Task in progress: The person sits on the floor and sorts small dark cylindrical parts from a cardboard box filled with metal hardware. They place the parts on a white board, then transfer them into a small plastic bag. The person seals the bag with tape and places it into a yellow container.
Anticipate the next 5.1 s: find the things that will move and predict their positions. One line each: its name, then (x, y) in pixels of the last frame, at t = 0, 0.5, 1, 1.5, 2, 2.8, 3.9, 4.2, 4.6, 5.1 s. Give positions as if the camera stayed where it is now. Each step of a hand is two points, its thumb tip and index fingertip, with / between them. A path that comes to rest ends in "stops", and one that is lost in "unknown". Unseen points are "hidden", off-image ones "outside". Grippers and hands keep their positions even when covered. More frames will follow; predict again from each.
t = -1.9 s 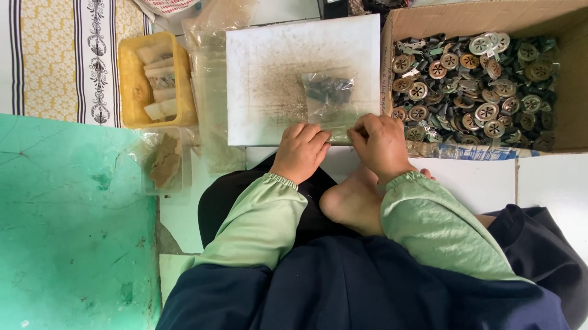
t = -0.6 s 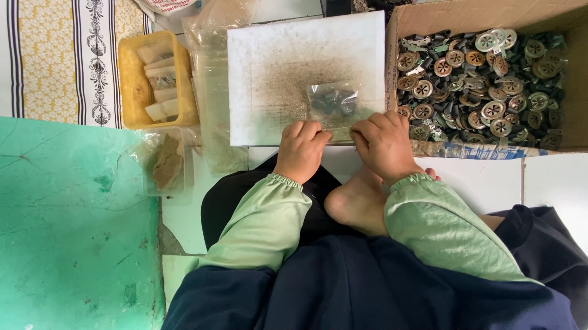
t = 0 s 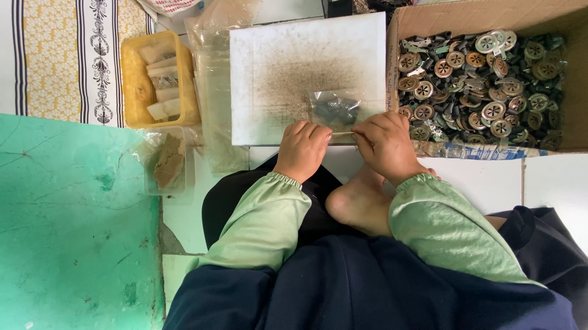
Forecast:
small clear plastic bag of dark parts: (334, 112) (338, 113) (338, 113) (339, 111) (337, 105) (336, 95) (340, 96) (341, 95) (340, 94) (342, 86)
small strip of clear tape: hidden hidden hidden hidden hidden hidden hidden (354, 19) (356, 19) (375, 80)
left hand: (329, 137)/(328, 132) (342, 149)/(345, 129) (343, 159)/(343, 126) (346, 157)/(343, 125) (352, 153)/(346, 120) (357, 151)/(345, 107) (350, 150)/(348, 110) (349, 149)/(349, 107) (351, 148)/(351, 107) (352, 145)/(351, 101)
right hand: (355, 134)/(356, 130) (356, 126)/(361, 118) (358, 123)/(363, 120) (364, 121)/(362, 116) (360, 118)/(358, 106) (378, 74)/(376, 65) outside (350, 10)/outside (361, 4)/outside (370, 87)/(379, 71)

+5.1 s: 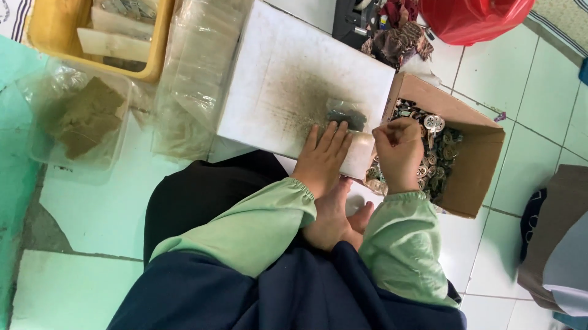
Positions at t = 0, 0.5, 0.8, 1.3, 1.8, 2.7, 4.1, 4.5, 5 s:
small clear plastic bag of dark parts: (346, 118) (347, 119) (348, 119) (347, 118) (346, 117) (354, 118) (366, 158) (333, 171) (293, 123)
small strip of clear tape: (383, 129) (362, 133) (359, 132) (360, 132) hidden hidden hidden hidden hidden
left hand: (336, 173)/(350, 136) (336, 171)/(349, 135) (339, 173)/(348, 135) (336, 170)/(350, 136) (335, 177)/(353, 136) (342, 149)/(361, 121) (352, 175)/(358, 155) (336, 187)/(332, 169) (296, 140)/(289, 126)
right hand: (376, 133)/(391, 124) (358, 138)/(369, 132) (356, 135)/(368, 131) (361, 132)/(380, 132) (356, 123)/(378, 129) (350, 149)/(357, 129) (384, 166)/(390, 162) (355, 186)/(362, 181) (303, 143)/(308, 140)

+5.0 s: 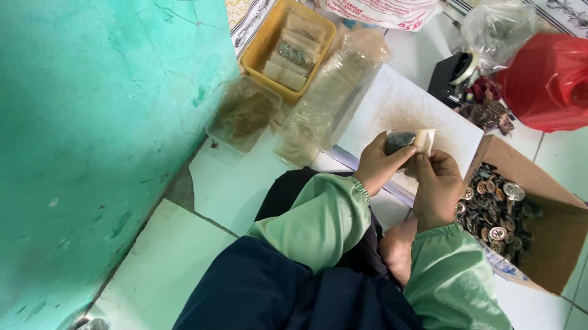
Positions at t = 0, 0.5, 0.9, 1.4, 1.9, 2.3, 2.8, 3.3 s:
small clear plastic bag of dark parts: (408, 142) (329, 74) (280, 65) stops
left hand: (419, 148)/(409, 141) (323, 88)/(315, 80) (298, 89)/(293, 86) (312, 85)/(308, 81) (391, 163)/(390, 163) (416, 236)/(410, 233) (435, 258)/(454, 246) (439, 253)/(455, 236)
right hand: (419, 154)/(424, 153) (341, 69)/(345, 63) (314, 45)/(318, 36) (321, 95)/(320, 88) (391, 176)/(389, 168) (476, 252)/(482, 246) (463, 238)/(456, 236) (485, 235)/(482, 227)

